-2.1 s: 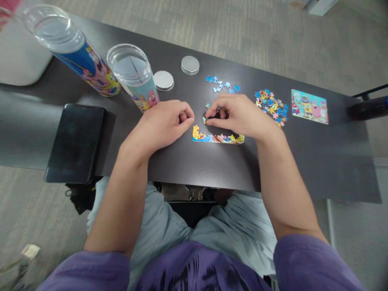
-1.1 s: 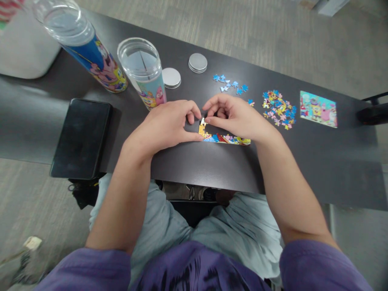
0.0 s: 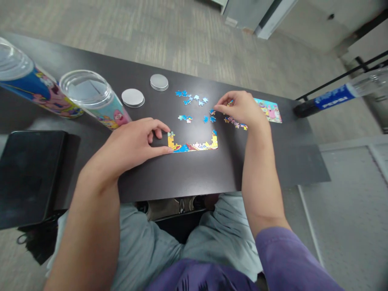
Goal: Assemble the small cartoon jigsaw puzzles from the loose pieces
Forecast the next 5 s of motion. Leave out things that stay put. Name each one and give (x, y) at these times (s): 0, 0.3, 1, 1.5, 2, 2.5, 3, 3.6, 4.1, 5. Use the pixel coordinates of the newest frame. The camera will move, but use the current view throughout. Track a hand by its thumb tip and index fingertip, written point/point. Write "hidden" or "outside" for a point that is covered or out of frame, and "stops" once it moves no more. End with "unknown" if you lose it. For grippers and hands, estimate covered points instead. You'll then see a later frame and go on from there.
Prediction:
teal and blue jigsaw piece: (181, 118) (181, 118) (181, 118) (181, 118) (178, 125) (177, 122) (171, 128) stops
right hand: (215, 109)/(218, 109) (210, 114)/(213, 114) (207, 124)/(213, 118) (194, 116)/(196, 112) (183, 127)/(183, 124) (177, 125)/(179, 125) (170, 127)/(172, 126) (176, 110)/(177, 109) (208, 116)/(211, 113) (208, 104)/(204, 101)

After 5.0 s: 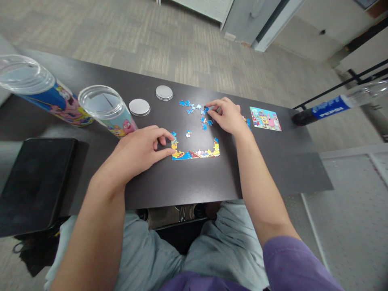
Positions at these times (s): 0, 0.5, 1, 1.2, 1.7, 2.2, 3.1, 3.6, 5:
right hand: (210, 113)/(205, 109) (207, 119)/(209, 116) (204, 129)/(207, 125) (201, 132)/(204, 127) (201, 127)/(206, 124) (206, 115)/(203, 111) (206, 123)/(214, 115) (212, 133)/(218, 126) (199, 133)/(202, 125)

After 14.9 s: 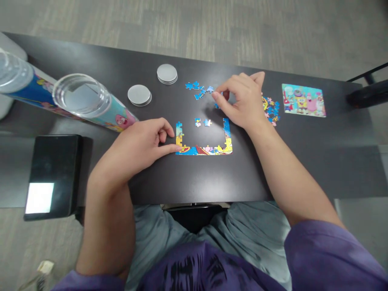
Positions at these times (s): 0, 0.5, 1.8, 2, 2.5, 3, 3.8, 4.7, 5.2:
blue, yellow and white jigsaw piece: (198, 122) (198, 122) (198, 125) (197, 127) (199, 128) (200, 129) (202, 131) stops
blue and pink jigsaw piece: (208, 123) (208, 123) (211, 125) (209, 126) (210, 126) (211, 129) stops
left hand: (179, 146)/(170, 140) (178, 145)/(170, 142) (194, 130)/(196, 122) (192, 131)/(195, 125) (193, 133)/(195, 127) (193, 133)/(195, 129) (195, 134)/(198, 131) (196, 135)/(199, 130) (197, 134)/(201, 130)
right hand: (209, 90)/(213, 98) (221, 82)/(222, 91) (218, 125)/(211, 124) (215, 127)/(212, 128) (211, 127)/(214, 127) (213, 130)/(210, 129) (211, 132)/(209, 132) (211, 130)/(207, 128) (210, 125)/(208, 128)

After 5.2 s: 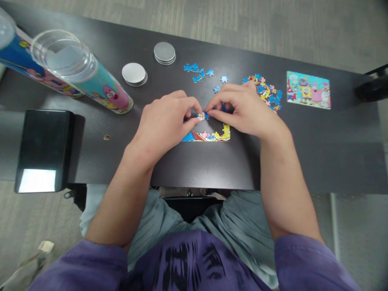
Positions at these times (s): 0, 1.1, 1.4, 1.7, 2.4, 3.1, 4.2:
blue, yellow and white jigsaw piece: (200, 116) (207, 106) (202, 104) (204, 105) (206, 107) stops
blue and pink jigsaw piece: (206, 116) (211, 103) (209, 105) (209, 106) (211, 107) (211, 110) (218, 108)
left hand: (194, 120)/(198, 116) (209, 130)/(213, 108) (201, 126)/(206, 107) (203, 130)/(207, 108) (206, 133)/(211, 110) (205, 127)/(210, 113) (204, 128)/(211, 117)
right hand: (208, 110)/(206, 114) (216, 108)/(212, 105) (212, 110)/(212, 106) (211, 109)/(210, 107) (210, 111)/(211, 108) (206, 115)/(210, 113) (216, 102)/(222, 102)

